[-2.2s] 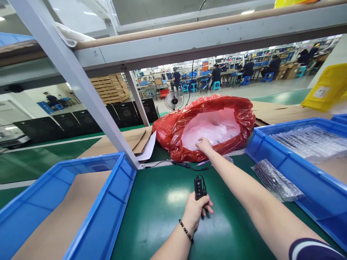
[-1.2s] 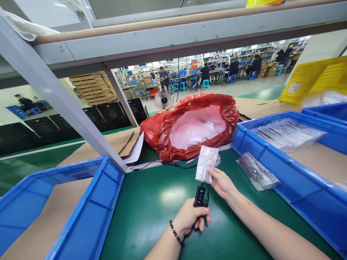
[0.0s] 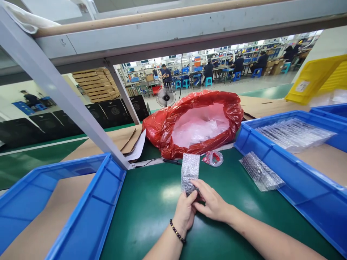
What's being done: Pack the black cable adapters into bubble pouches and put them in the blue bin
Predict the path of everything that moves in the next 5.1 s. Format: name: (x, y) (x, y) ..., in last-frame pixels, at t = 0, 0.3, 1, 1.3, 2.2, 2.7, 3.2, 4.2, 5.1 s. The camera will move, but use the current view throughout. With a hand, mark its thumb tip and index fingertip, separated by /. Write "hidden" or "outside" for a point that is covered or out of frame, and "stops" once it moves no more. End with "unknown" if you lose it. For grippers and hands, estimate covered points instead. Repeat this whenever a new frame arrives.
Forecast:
black cable adapter: (189, 186) (188, 188) (193, 191) (198, 192) (260, 167) hidden hidden hidden hidden
clear bubble pouch: (190, 173) (179, 178) (189, 187) (198, 190) (259, 165) hidden hidden hidden hidden
black cable adapter: (171, 161) (171, 161) (171, 161) (171, 161) (171, 161) (171, 161) (173, 167) (191, 196) (178, 189)
left hand: (197, 190)/(197, 185) (183, 180)/(184, 177) (198, 192)/(197, 185) (206, 200)/(203, 188) (207, 198)/(205, 196) (207, 197)/(205, 199) (185, 183)/(186, 181) (187, 188)/(190, 193) (179, 180)/(180, 179)
right hand: (197, 203)/(190, 182) (201, 197)/(192, 182) (199, 211)/(189, 182) (200, 195)/(194, 191) (250, 168)/(244, 164) (215, 162)/(215, 161) (183, 170)/(184, 173) (205, 180)/(199, 178) (188, 202)/(192, 211)

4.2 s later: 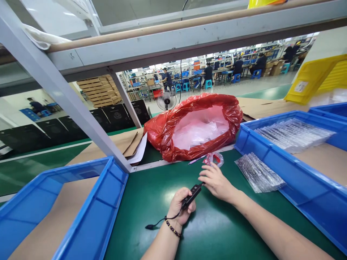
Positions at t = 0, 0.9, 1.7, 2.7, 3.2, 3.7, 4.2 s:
black cable adapter: (191, 196) (178, 190) (190, 195) (199, 202) (185, 194) (198, 194) (189, 188)
left hand: (188, 189)/(190, 194) (180, 182)/(180, 181) (200, 191)/(198, 189) (209, 198)/(204, 202) (192, 186)/(193, 190) (209, 204)/(207, 205) (199, 195)/(197, 198)
right hand: (205, 181)/(199, 179) (189, 203)/(193, 212) (197, 185)/(193, 190) (208, 169)/(210, 171) (194, 199)/(193, 192) (197, 169)/(195, 179) (188, 142)/(184, 141)

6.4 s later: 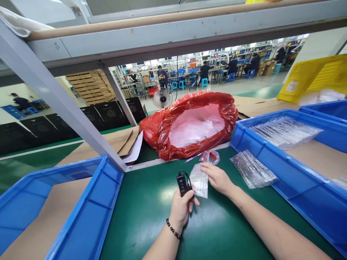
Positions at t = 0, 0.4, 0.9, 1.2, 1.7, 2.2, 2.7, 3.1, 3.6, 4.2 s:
black cable adapter: (183, 186) (200, 193) (198, 190) (189, 182) (182, 184) (188, 189) (194, 191) (195, 189) (196, 185) (246, 166)
clear bubble pouch: (199, 180) (208, 160) (200, 173) (189, 174) (179, 179) (186, 187) (193, 189) (194, 189) (196, 185) (245, 165)
left hand: (194, 189)/(194, 188) (208, 204)/(204, 205) (205, 201)/(201, 190) (196, 190)/(194, 187) (178, 179)/(182, 176) (191, 187)/(192, 183) (202, 193)/(199, 184) (202, 194)/(200, 185) (202, 193)/(201, 188) (212, 204)/(208, 200)
right hand: (206, 174)/(200, 170) (208, 164)/(208, 169) (204, 173)/(199, 176) (196, 191)/(194, 165) (198, 197)/(187, 182) (192, 194)/(190, 178) (194, 190)/(192, 190) (195, 190)/(190, 189) (196, 185)/(195, 180) (240, 168)/(237, 159)

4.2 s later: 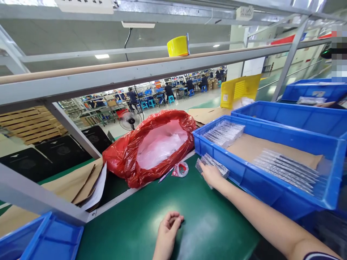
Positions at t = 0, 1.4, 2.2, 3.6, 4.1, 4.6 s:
stack of bubble-wrapped adapters: (214, 167) (208, 170) (209, 172) (213, 217) (260, 124) (275, 148)
left hand: (183, 220)/(180, 218) (207, 189)/(204, 172) (201, 181)/(200, 170) (200, 174)/(201, 172) (204, 177)/(204, 174) (205, 177)/(205, 176)
right hand: (204, 172)/(200, 165) (207, 162)/(209, 155) (204, 162)/(206, 154) (230, 232)/(205, 196) (266, 134)/(263, 111) (289, 158)/(276, 139)

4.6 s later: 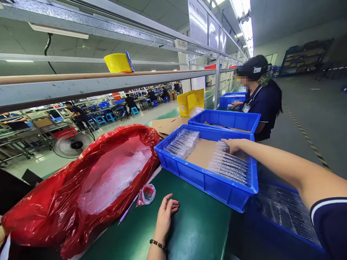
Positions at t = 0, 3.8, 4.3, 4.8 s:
left hand: (172, 198)/(173, 195) outside outside outside

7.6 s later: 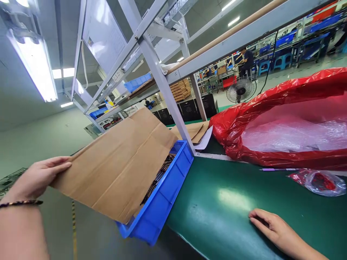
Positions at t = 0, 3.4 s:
brown cardboard sheet: (117, 165) (187, 126)
right hand: (249, 218)/(250, 225) (249, 209)/(249, 215)

